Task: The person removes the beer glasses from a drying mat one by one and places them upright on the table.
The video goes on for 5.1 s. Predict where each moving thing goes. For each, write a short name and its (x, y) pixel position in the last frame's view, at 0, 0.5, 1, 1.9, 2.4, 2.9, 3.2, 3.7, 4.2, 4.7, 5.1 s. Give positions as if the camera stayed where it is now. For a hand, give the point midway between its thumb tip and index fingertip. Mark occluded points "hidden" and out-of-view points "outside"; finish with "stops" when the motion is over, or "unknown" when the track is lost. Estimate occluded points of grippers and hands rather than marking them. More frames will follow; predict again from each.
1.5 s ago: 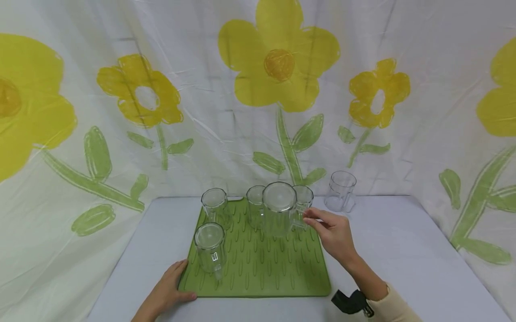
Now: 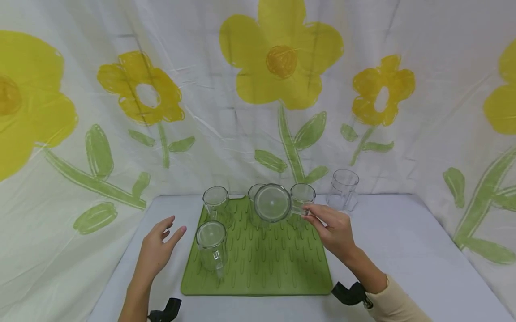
clear glass beer mug: (272, 204) (271, 204) (269, 208) (266, 212) (264, 214) (260, 218) stops
left hand: (175, 223) (189, 206) (207, 200) (231, 199) (242, 202) (249, 203) (250, 205) stops
right hand: (300, 213) (300, 212) (298, 214) (296, 219) (292, 224) (286, 228) stops

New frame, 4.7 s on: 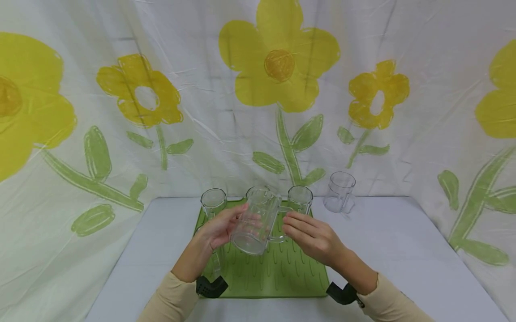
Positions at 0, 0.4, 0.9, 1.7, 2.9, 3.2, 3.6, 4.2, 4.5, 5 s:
clear glass beer mug: (256, 222) (255, 220) (255, 218) (257, 220) (265, 230) (266, 231) (267, 233) (269, 233) (269, 232) (270, 227)
left hand: (250, 210) (250, 210) (247, 212) (248, 212) (257, 224) (258, 226) stops
right hand: (281, 230) (280, 231) (277, 236) (288, 217) (293, 215) (293, 217) (292, 220) (294, 221) stops

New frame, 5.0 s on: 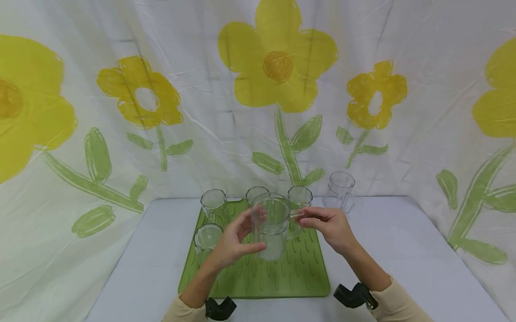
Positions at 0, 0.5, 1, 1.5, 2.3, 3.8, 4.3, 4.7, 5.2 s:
clear glass beer mug: (270, 227) (271, 224) (274, 216) (284, 199) (311, 175) (368, 160) (381, 163) (383, 166) (381, 175)
left hand: (261, 225) (260, 223) (255, 222) (244, 219) (212, 221) (185, 259) (188, 269) (189, 274) (189, 276)
right hand: (297, 218) (297, 215) (301, 208) (310, 196) (338, 179) (388, 170) (399, 174) (401, 178) (398, 185)

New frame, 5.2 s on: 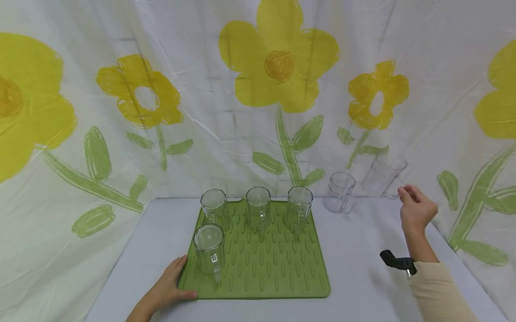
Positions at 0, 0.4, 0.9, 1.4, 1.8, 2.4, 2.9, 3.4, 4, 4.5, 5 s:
clear glass beer mug: (382, 175) (377, 183) (369, 192) stops
right hand: (399, 186) (391, 193) (383, 201) (377, 204) (375, 205) (376, 206) (377, 212) (367, 214) (339, 217) (304, 230) (266, 243)

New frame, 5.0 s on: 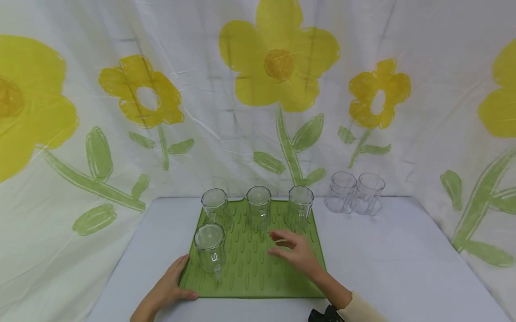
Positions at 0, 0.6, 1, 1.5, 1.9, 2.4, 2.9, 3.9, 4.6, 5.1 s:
clear glass beer mug: (211, 248) (211, 248) (211, 248) (210, 247) (213, 247) (207, 247) (209, 246) (215, 246) (223, 248) (228, 245)
right hand: (266, 242) (227, 264) (215, 272) (211, 273) (214, 271) (211, 269) (215, 266) (229, 258) (240, 253) (246, 249)

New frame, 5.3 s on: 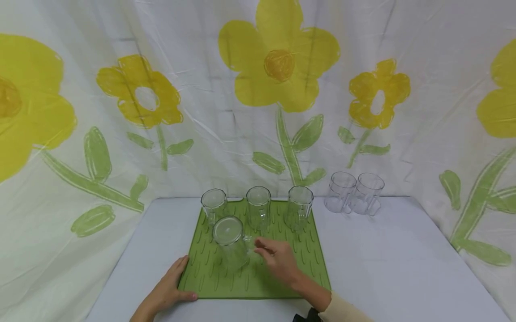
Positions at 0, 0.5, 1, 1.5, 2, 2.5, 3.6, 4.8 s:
clear glass beer mug: (231, 243) (239, 236) (249, 226) (260, 220) (262, 220) (261, 219) (261, 212) (257, 214)
right hand: (250, 247) (258, 241) (270, 232) (282, 228) (283, 229) (284, 227) (285, 221) (286, 222)

